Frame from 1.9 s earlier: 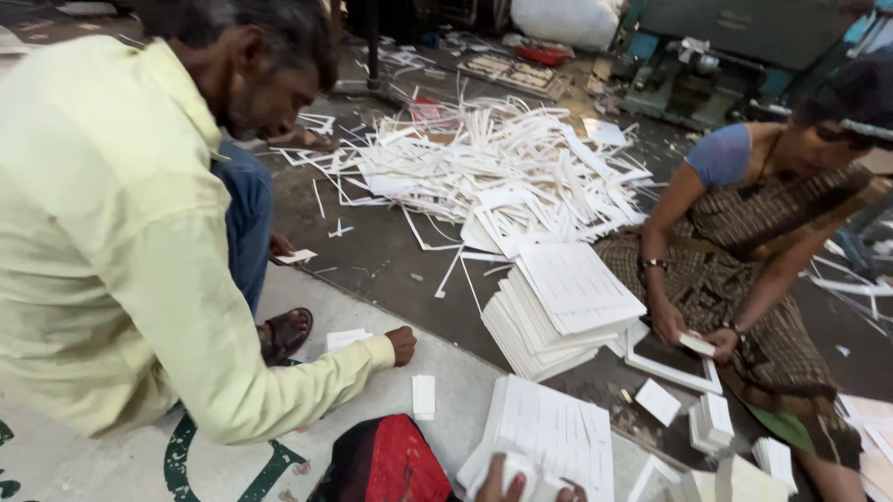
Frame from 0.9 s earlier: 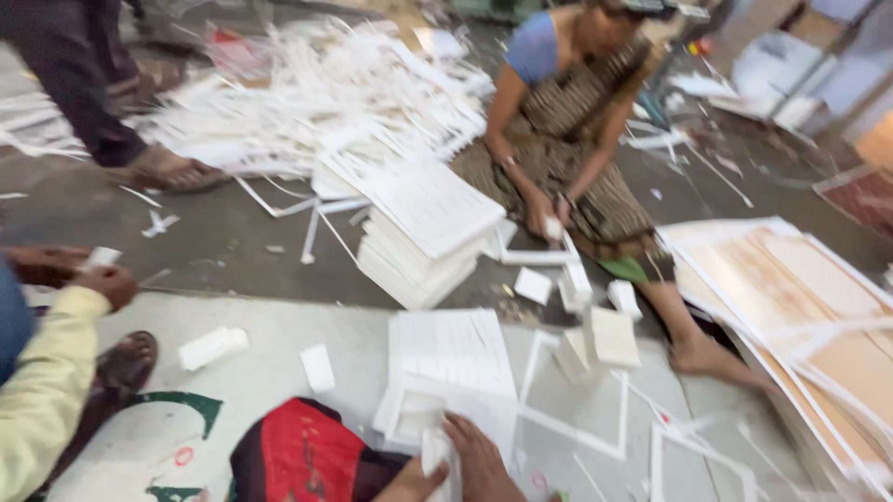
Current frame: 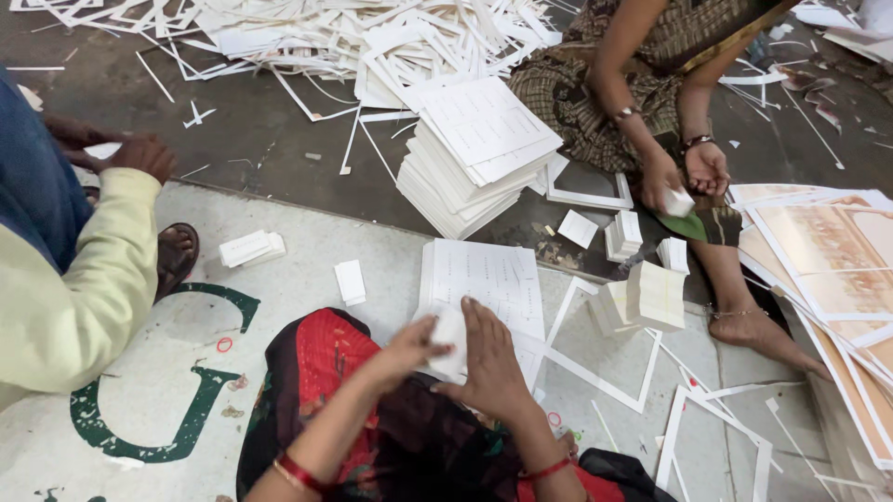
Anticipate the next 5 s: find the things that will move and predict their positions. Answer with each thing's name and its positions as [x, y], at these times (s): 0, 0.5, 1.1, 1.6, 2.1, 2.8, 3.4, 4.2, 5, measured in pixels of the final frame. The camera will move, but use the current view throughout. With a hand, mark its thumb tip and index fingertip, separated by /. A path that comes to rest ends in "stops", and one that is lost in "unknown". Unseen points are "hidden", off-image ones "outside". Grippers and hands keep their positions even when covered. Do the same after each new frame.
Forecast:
small stack of white cards: [448, 342] [389, 294] hidden hidden hidden hidden hidden hidden hidden
bundle of white die-cut sheet frames: [481, 357] [481, 357] [469, 348] [470, 350] [466, 354] [465, 349] [460, 353] [454, 356] [457, 347]
left hand: [446, 340]/[441, 318] [395, 291]/[378, 279] [462, 362]/[444, 356] [469, 362]/[453, 356] [474, 367]/[464, 347] [470, 368]/[479, 356] [463, 381]/[480, 365] stops
right hand: [435, 385]/[472, 302] [508, 369]/[556, 336] [511, 362]/[513, 364] [512, 362]/[504, 358] [517, 366]/[504, 359] [526, 352]/[511, 349] [522, 347]/[508, 353] [516, 347]/[503, 352] [529, 450]/[549, 403]

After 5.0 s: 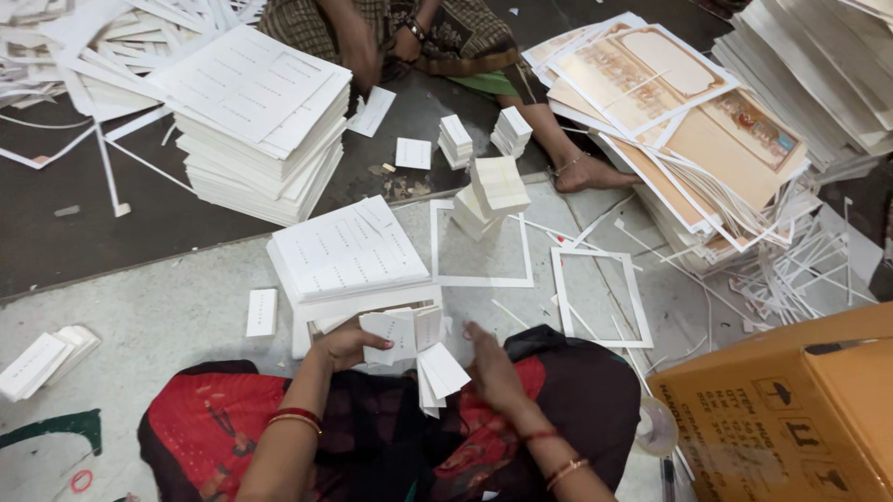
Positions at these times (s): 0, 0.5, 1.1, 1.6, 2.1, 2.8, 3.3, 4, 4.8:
small stack of white cards: [442, 371] [434, 330] [434, 337] [435, 359] [508, 308] [518, 326] stops
single white card: [428, 395] [428, 395] [428, 395] [428, 395] [428, 395] [413, 389] [405, 383] [396, 376] [483, 321]
right hand: [474, 363]/[470, 318] [423, 354]/[447, 305] [431, 338]/[438, 311] [442, 364]/[438, 348] [505, 300]/[517, 292] [429, 400]/[411, 386] [407, 397]/[406, 385] [415, 379]/[404, 362] [477, 327]/[476, 322]

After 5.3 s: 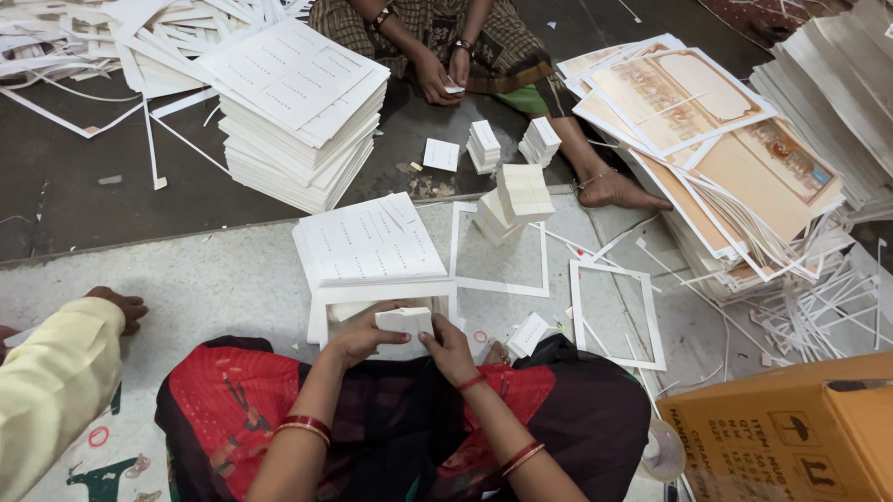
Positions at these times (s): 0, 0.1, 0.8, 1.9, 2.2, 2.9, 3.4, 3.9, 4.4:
small stack of white cards: [403, 329] [404, 329] [408, 320] [381, 312] [355, 312] [396, 307] [476, 342] [476, 363] [465, 337]
left hand: [408, 341]/[414, 313] [410, 342]/[414, 314] [410, 331]/[393, 312] [384, 311]/[370, 294] [352, 304]/[340, 286] [382, 303]/[372, 283] [467, 361]/[459, 336] [454, 360]/[460, 338] [446, 345]/[443, 324]
right hand: [421, 333]/[424, 317] [422, 335]/[426, 319] [419, 330]/[427, 311] [444, 310]/[451, 293] [446, 309]/[449, 294] [422, 306]/[419, 286] [464, 367]/[477, 338] [450, 391]/[470, 355] [464, 359]/[475, 328]

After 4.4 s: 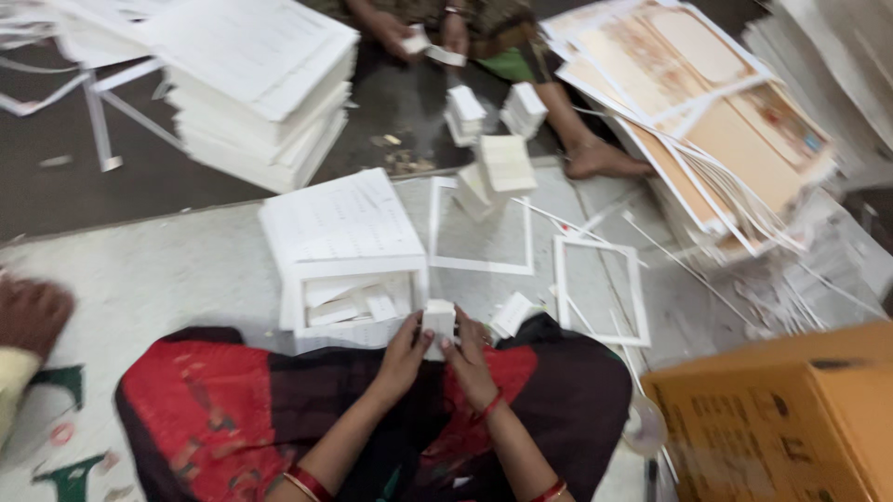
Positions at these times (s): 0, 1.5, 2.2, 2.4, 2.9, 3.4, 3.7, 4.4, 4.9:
small stack of white cards: [512, 314] [502, 285] [227, 244] [172, 283] [141, 289] [141, 289] hidden hidden hidden
small stack of white cards: [438, 326] [139, 309] [139, 309] [139, 309] [139, 309] hidden hidden hidden hidden
single white card: hidden hidden hidden hidden hidden [398, 295] [407, 313] [153, 317] [166, 313]
left hand: [428, 329]/[425, 307] [302, 297]/[304, 274] [225, 251]/[216, 229] [160, 275]/[148, 262] [208, 276]/[206, 270] [341, 313]/[344, 304] [390, 312]/[383, 307] [228, 309]/[207, 289] [381, 345]/[378, 314]
right hand: [447, 342]/[458, 310] [498, 281]/[510, 274] [372, 276]/[372, 252] [427, 278]/[428, 261] [409, 297]/[419, 291] [397, 309]/[419, 289] [415, 328]/[433, 308] [405, 328]/[401, 300] [410, 340]/[401, 310]

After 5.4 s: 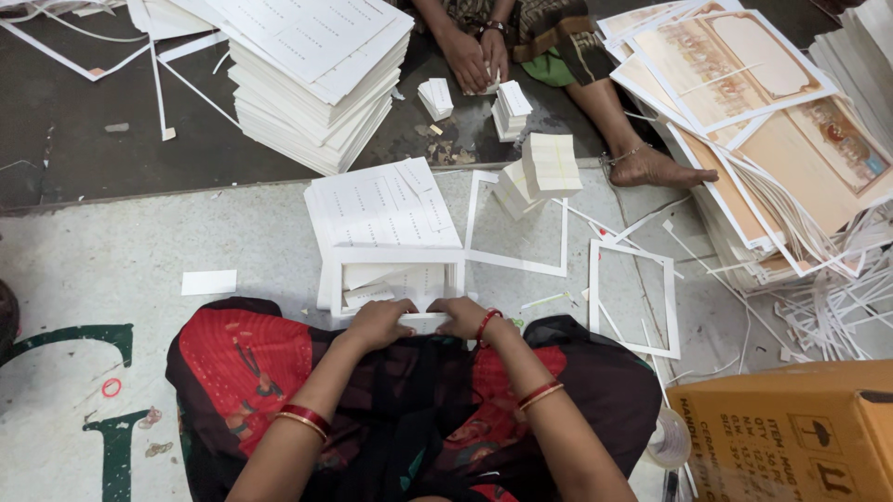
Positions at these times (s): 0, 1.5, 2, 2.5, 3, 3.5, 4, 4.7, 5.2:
small stack of white cards: [421, 319] [451, 320] [438, 314] [421, 330] [435, 310] [447, 305] [473, 318] [444, 294] [290, 245]
left hand: [412, 334]/[410, 315] [421, 335]/[413, 319] [402, 330]/[403, 311] [404, 335]/[411, 318] [429, 299]/[423, 282] [425, 287]/[426, 283] [399, 283]/[433, 306] [444, 302]/[432, 276] [299, 218]/[273, 219]
right hand: [435, 332]/[426, 311] [445, 316]/[446, 308] [447, 310]/[445, 297] [426, 337]/[422, 313] [444, 315]/[447, 292] [465, 302]/[465, 279] [504, 301]/[468, 296] [450, 302]/[467, 262] [451, 288]/[458, 259]

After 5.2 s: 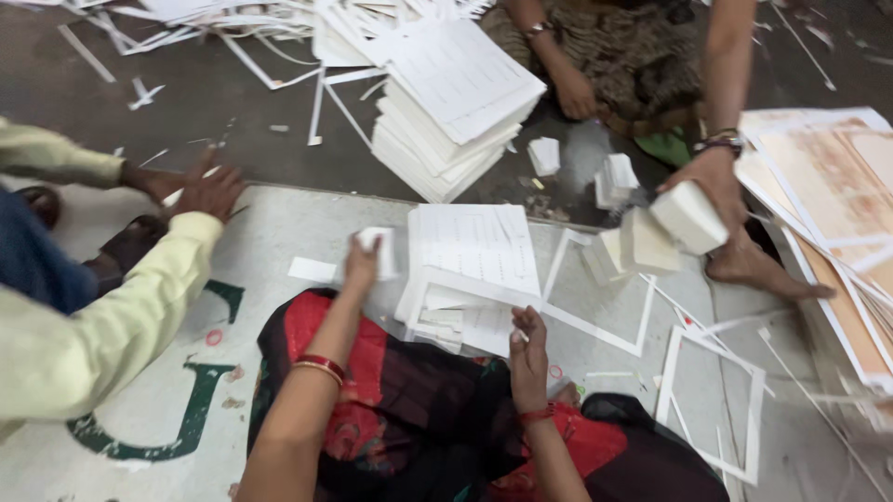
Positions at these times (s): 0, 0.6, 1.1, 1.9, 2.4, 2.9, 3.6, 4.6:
small stack of white cards: hidden [434, 332] [430, 334] [426, 337] [474, 342] [468, 356] [465, 385] [462, 399]
left hand: [390, 232]/[366, 227] [384, 260]/[368, 244] [411, 329]/[416, 320] [405, 337]/[416, 315] [415, 350]/[419, 324] [464, 352]/[462, 325] [460, 370]/[460, 370] [440, 361]/[454, 377]
right hand: [514, 333]/[527, 308] [446, 349]/[454, 318] [436, 356]/[440, 316] [423, 352]/[424, 328] [484, 337]/[496, 329] [469, 340]/[486, 308] [465, 396]/[476, 363] [487, 385]/[472, 382]

